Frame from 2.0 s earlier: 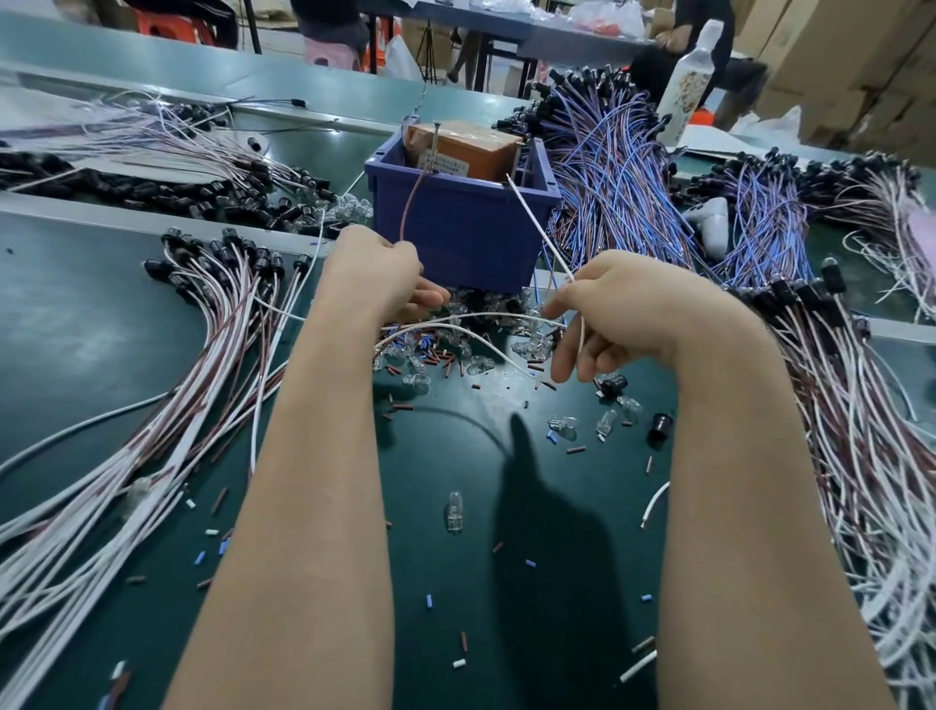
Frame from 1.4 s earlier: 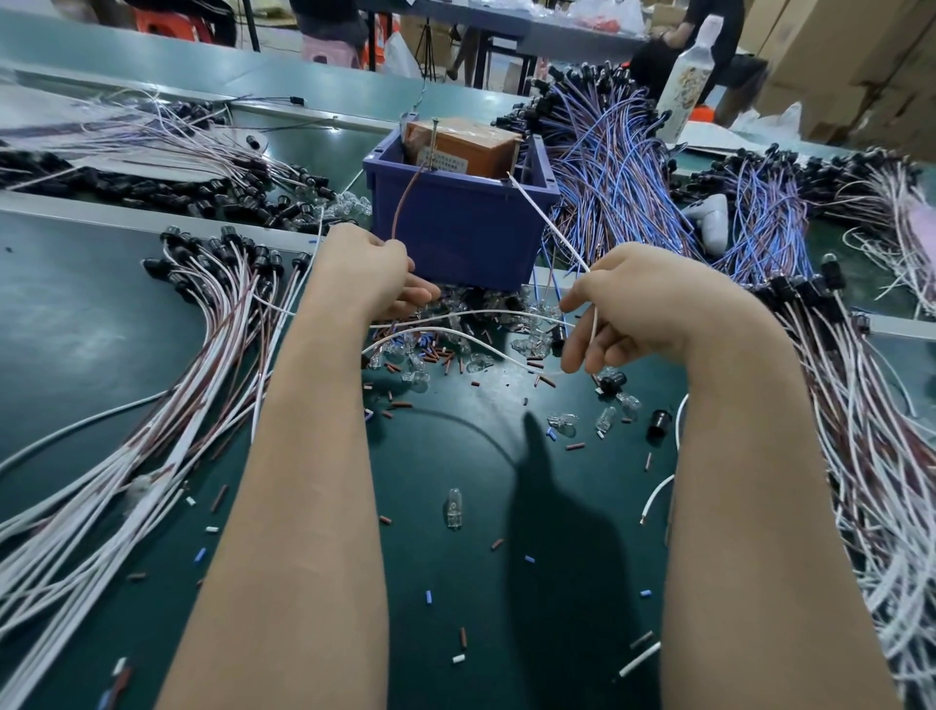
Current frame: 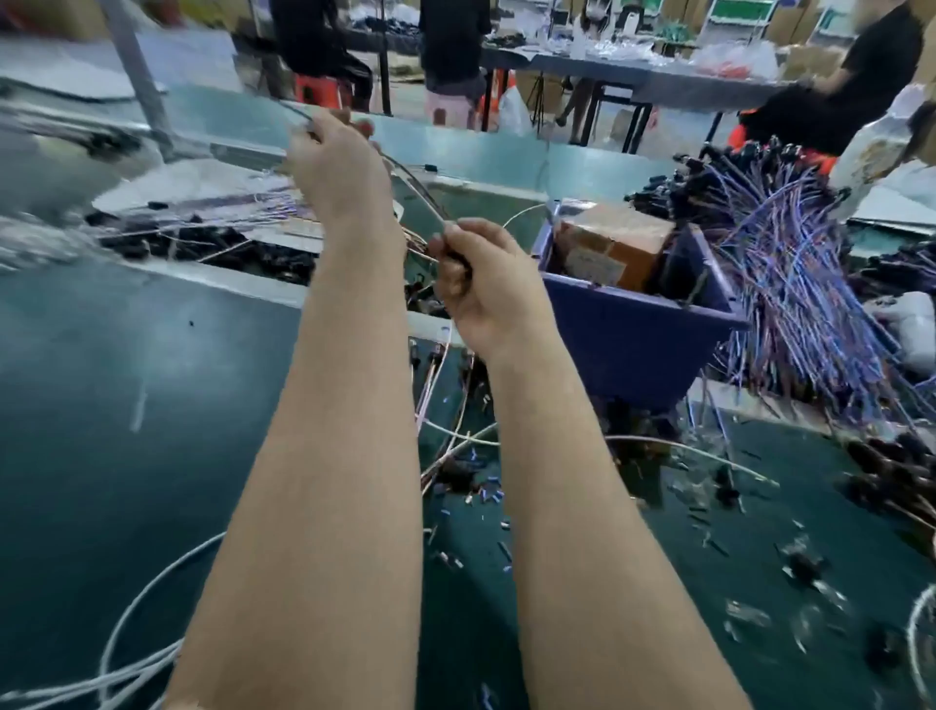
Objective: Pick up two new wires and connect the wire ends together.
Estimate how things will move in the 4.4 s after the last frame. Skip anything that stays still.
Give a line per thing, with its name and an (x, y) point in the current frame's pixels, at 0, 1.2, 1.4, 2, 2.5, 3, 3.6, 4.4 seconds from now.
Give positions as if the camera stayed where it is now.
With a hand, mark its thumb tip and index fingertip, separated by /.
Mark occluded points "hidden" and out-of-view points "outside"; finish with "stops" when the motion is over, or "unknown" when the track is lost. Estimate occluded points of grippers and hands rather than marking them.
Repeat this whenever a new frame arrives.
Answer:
white and brown wires with black bulb socket: hidden hidden hidden hidden (653, 476) (613, 485) (536, 465) (690, 362)
left hand: (327, 133)/(355, 125) (468, 308)/(485, 300) (521, 304)/(538, 307) (671, 333)/(683, 361) (736, 429)/(718, 433) (542, 447)/(566, 437) (479, 412)/(495, 386) (625, 328)/(638, 392)
right hand: (437, 249)/(443, 235) (543, 407)/(535, 414) (493, 469)/(487, 465) (752, 328)/(762, 311) (783, 324)/(749, 342) (730, 430)/(727, 418) (572, 475)/(579, 470) (812, 335)/(807, 324)

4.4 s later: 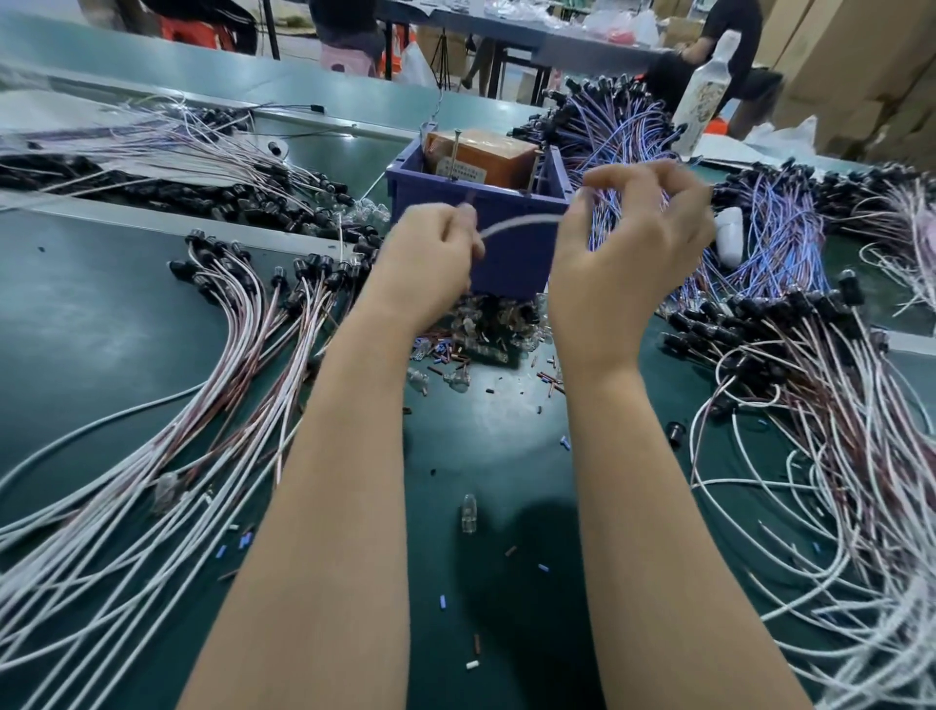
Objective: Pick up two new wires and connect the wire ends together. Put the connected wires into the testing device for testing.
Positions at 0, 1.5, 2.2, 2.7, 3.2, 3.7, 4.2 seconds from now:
white and brown wires with black bulb socket: (515, 223) (476, 454) (484, 472) (487, 453) (491, 457) (484, 459) (484, 453)
left hand: (466, 201)/(479, 253) (489, 253)/(504, 264) (439, 231)/(448, 222) (464, 241)/(445, 188) (479, 246)/(496, 237) (506, 260)/(512, 258) (476, 249)/(488, 261)
right hand: (591, 184)/(593, 181) (539, 222)/(519, 253) (536, 251)/(538, 221) (536, 253)/(529, 230) (543, 246)/(523, 234) (515, 242)/(515, 244) (566, 272)/(552, 269)

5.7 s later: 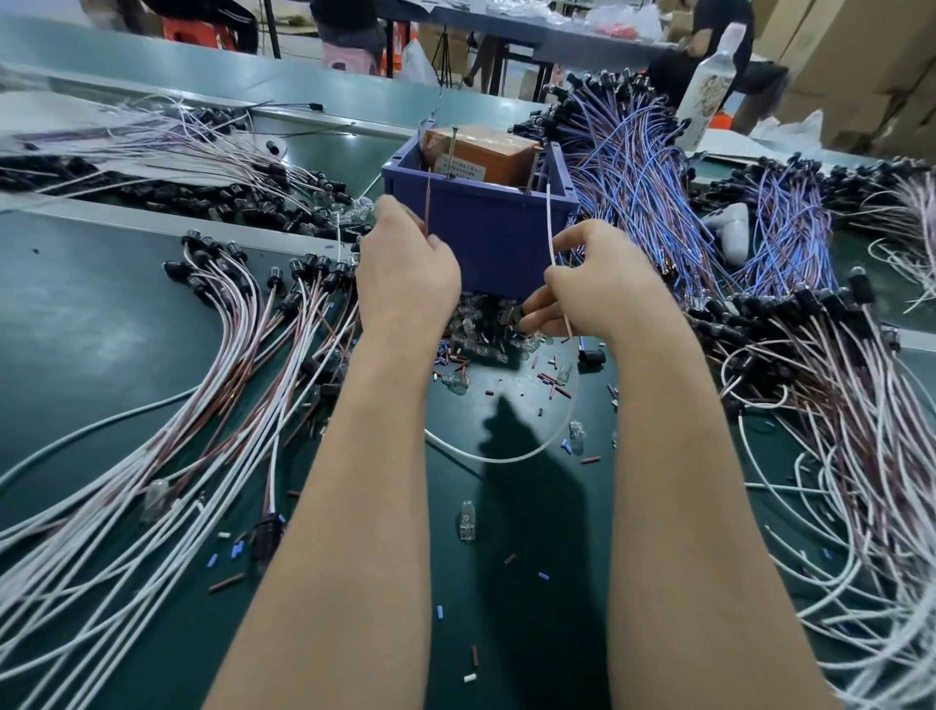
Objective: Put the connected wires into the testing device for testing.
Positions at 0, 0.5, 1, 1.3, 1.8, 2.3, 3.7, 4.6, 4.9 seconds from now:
white and brown wires with black bulb socket: (487, 460) (478, 465) (491, 444) (492, 443) (494, 432) (495, 434) (542, 196) (882, 403) hidden
left hand: (427, 236)/(418, 226) (451, 260)/(455, 269) (452, 238)/(461, 230) (453, 237)/(454, 228) (462, 232)/(468, 220) (468, 232)/(472, 219) (502, 108)/(532, 146) (891, 356)/(871, 363) (660, 181)/(649, 187)
right hand: (568, 282)/(549, 249) (560, 276)/(548, 241) (560, 278)/(543, 237) (546, 271)/(533, 229) (549, 253)/(530, 218) (554, 264)/(531, 222) (578, 218)/(556, 254) (908, 392)/(888, 380) (623, 300)/(611, 310)

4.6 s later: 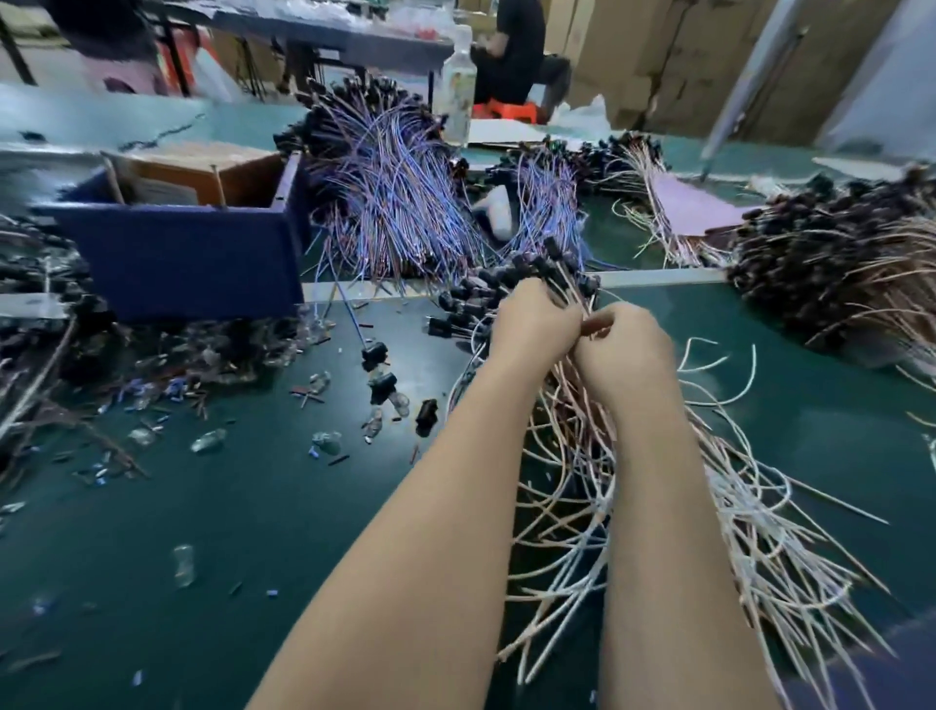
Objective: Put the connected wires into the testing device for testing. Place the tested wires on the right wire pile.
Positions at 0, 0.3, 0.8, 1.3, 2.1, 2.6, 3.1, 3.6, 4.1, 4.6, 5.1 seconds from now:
white and brown wires with black bulb socket: hidden hidden hidden (46, 367) (185, 330) (195, 267) (208, 443) (210, 525) (191, 532) (208, 527) (192, 510)
left hand: (571, 304)/(562, 313) (310, 189)/(315, 195) outside outside (155, 263)/(160, 265) (69, 227)/(127, 261) (182, 299)/(200, 331) (192, 292)/(218, 343) (190, 277)/(214, 300) (224, 295)/(235, 331) (198, 313)/(210, 348)
right hand: (582, 332)/(575, 325) (321, 307)/(322, 317) (46, 392)/(67, 392) (19, 292)/(19, 304) (223, 295)/(209, 317) (239, 263)/(221, 307) (250, 279)/(223, 295) (224, 294)/(199, 318) (207, 241)/(242, 299) (249, 252)/(218, 280) (248, 266)/(222, 298)

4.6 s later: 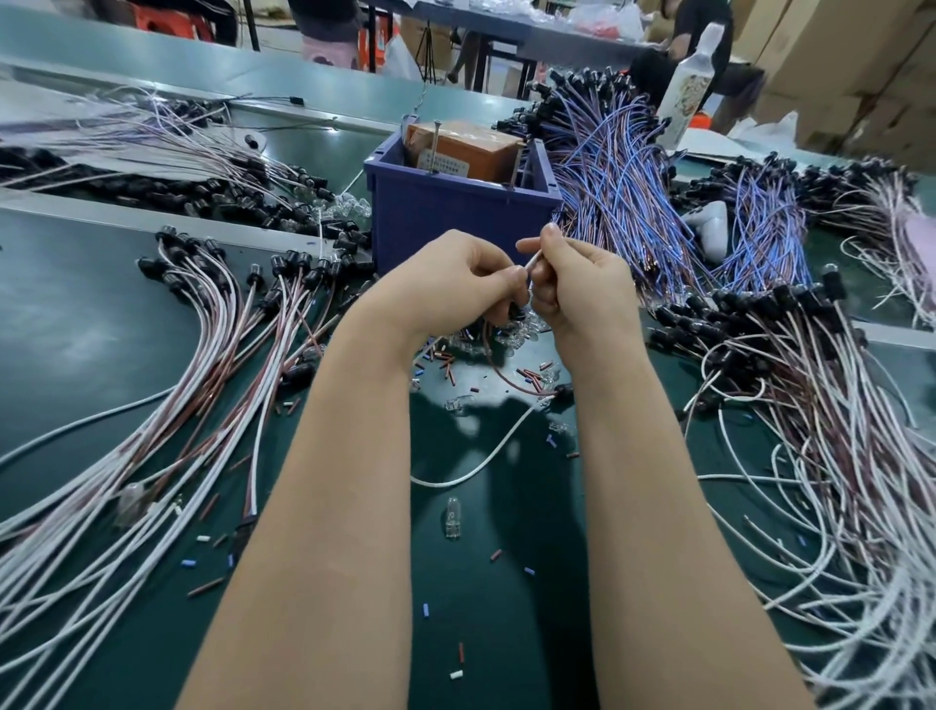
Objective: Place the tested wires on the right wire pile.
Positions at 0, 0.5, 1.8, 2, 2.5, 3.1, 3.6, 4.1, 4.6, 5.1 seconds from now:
white and brown wires with black bulb socket: (461, 477) (445, 456) (433, 396) (433, 384) (437, 377) (458, 386) (464, 380) (464, 389) stops
left hand: (524, 267)/(528, 303) (492, 279)/(498, 313) (430, 234)/(453, 268) (395, 203)/(422, 235) (360, 204)/(379, 235) (413, 239)/(429, 267) (416, 243)/(435, 274) (420, 242)/(437, 272) (424, 240)/(438, 267) (426, 240)/(440, 264)
right hand: (545, 230)/(517, 252) (534, 242)/(508, 268) (514, 242)/(491, 253) (519, 246)/(523, 223) (515, 247)/(522, 213) (531, 244)/(522, 222) (559, 242)/(550, 227) (524, 243)/(517, 212) (526, 239)/(514, 209) (528, 235)/(517, 207)

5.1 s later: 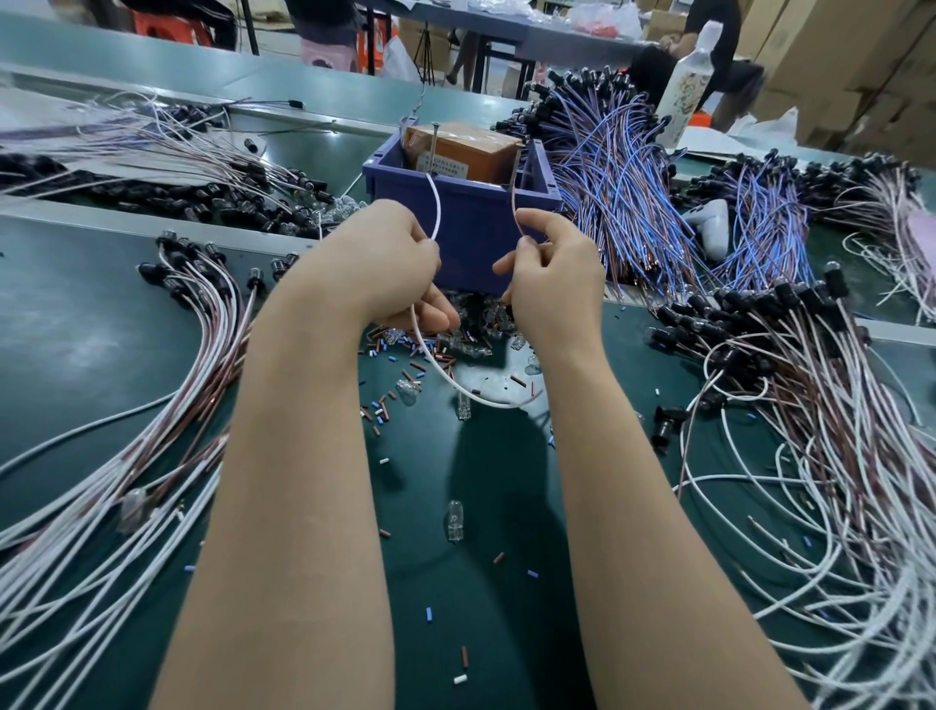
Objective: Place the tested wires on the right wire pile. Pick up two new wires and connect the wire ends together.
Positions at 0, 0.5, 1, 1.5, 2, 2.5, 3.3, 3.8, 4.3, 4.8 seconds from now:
white and brown wires with black bulb socket: (465, 391) (462, 415) (476, 417) (468, 417) (473, 419) (525, 273) (504, 250) (514, 234) (491, 216) (491, 206)
left hand: (426, 243)/(440, 267) (434, 241)/(446, 252) (437, 228)/(448, 243) (437, 233)/(449, 244) (372, 247)/(333, 227) (539, 270)/(535, 276) (502, 237)/(497, 276) (511, 231)/(505, 263) (497, 216)/(497, 247) (494, 218)/(494, 203)
right hand: (528, 237)/(517, 209) (526, 240)/(515, 212) (539, 242)/(524, 213) (529, 238)/(513, 211) (575, 346)/(561, 345) (533, 256)/(532, 262) (509, 222)/(510, 259) (516, 210)/(510, 242) (555, 249)/(543, 281) (524, 351)/(542, 352)

